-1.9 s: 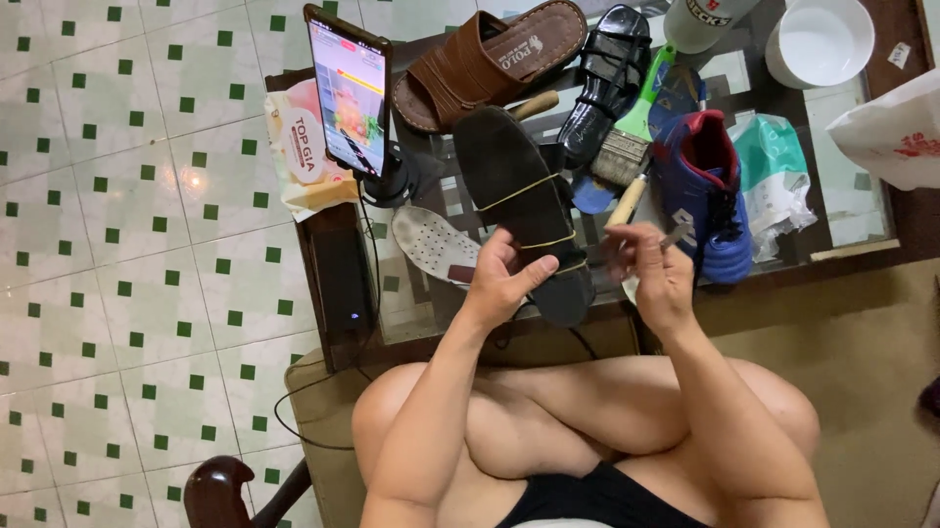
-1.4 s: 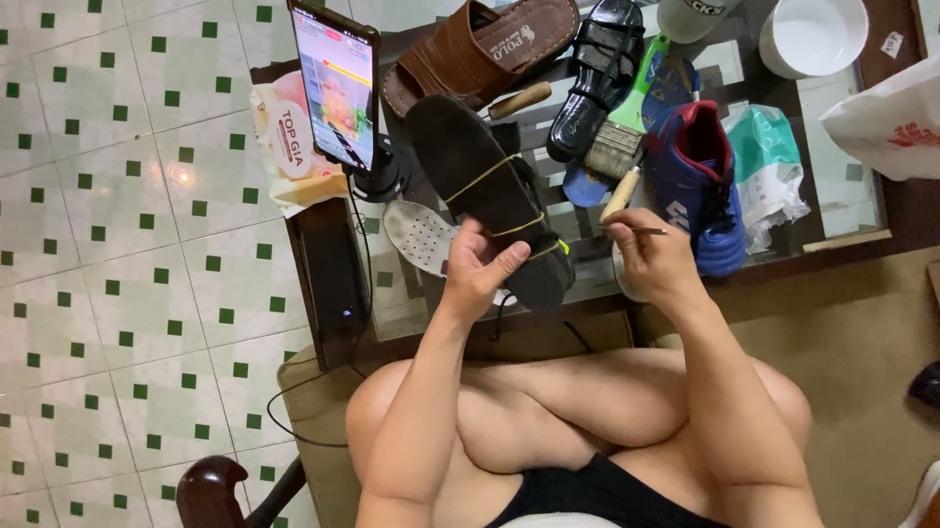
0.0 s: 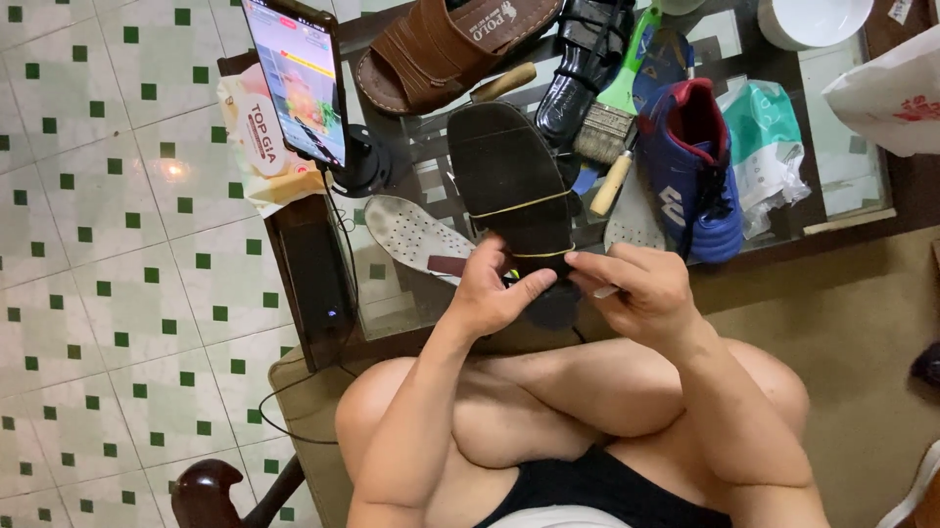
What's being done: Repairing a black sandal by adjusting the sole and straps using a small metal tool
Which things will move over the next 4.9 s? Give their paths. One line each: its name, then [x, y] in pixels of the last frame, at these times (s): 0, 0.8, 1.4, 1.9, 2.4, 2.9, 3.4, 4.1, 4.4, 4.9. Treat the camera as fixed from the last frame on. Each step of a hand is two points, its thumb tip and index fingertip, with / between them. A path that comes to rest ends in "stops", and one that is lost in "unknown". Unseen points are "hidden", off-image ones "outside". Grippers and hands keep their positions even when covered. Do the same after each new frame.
black sandal with rubber bands: [519, 213] [522, 211] [507, 206] [496, 205] [484, 207] [485, 210] [489, 217] [488, 217] stops
small metal tool: [599, 289] [627, 253] [602, 290] [688, 263] [675, 217] [655, 261] [626, 325] [597, 334] [590, 338] [585, 336]
left hand: [544, 277]/[537, 240] [545, 286]/[538, 244] [536, 273]/[528, 226] [532, 269]/[518, 227] [521, 265]/[507, 222] [527, 274]/[509, 226] [526, 274]/[510, 227] [518, 268]/[505, 230] [518, 272]/[505, 232] [522, 279]/[507, 234]
right hand: [578, 268]/[566, 256] [596, 250]/[594, 242] [583, 267]/[563, 268] [672, 266]/[617, 235] [650, 214]/[647, 212] [641, 288]/[632, 270] [595, 335]/[583, 315] [578, 339]/[574, 320] [574, 348]/[565, 320] [569, 348]/[558, 321]

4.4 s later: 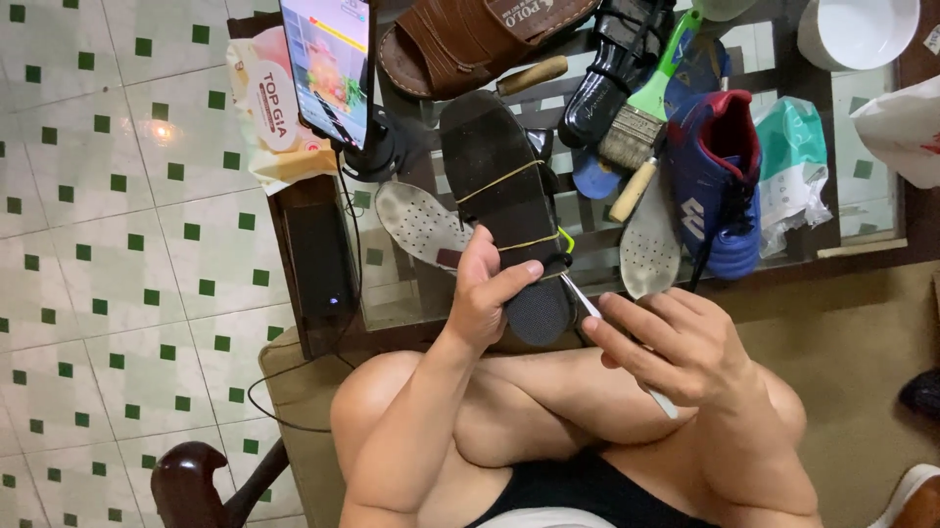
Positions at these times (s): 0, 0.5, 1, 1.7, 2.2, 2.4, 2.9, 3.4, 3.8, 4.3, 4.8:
black sandal with rubber bands: [507, 211] [504, 213] [519, 219] [534, 231] [519, 232] [522, 233] [516, 222] stops
left hand: [537, 268]/[524, 225] [541, 276]/[527, 227] [546, 275]/[538, 234] [572, 286]/[546, 251] [555, 298]/[563, 290] [568, 309]/[554, 279] [580, 303]/[550, 277] [582, 307]/[550, 276] [580, 302]/[547, 270] [581, 303]/[542, 267] [579, 304]/[552, 277]
right hand: [602, 354]/[591, 324] [594, 353]/[582, 324] [594, 331]/[586, 333] [595, 337]/[582, 347] [598, 339]/[584, 350] [597, 336]/[580, 346] [599, 333]/[584, 340] stops

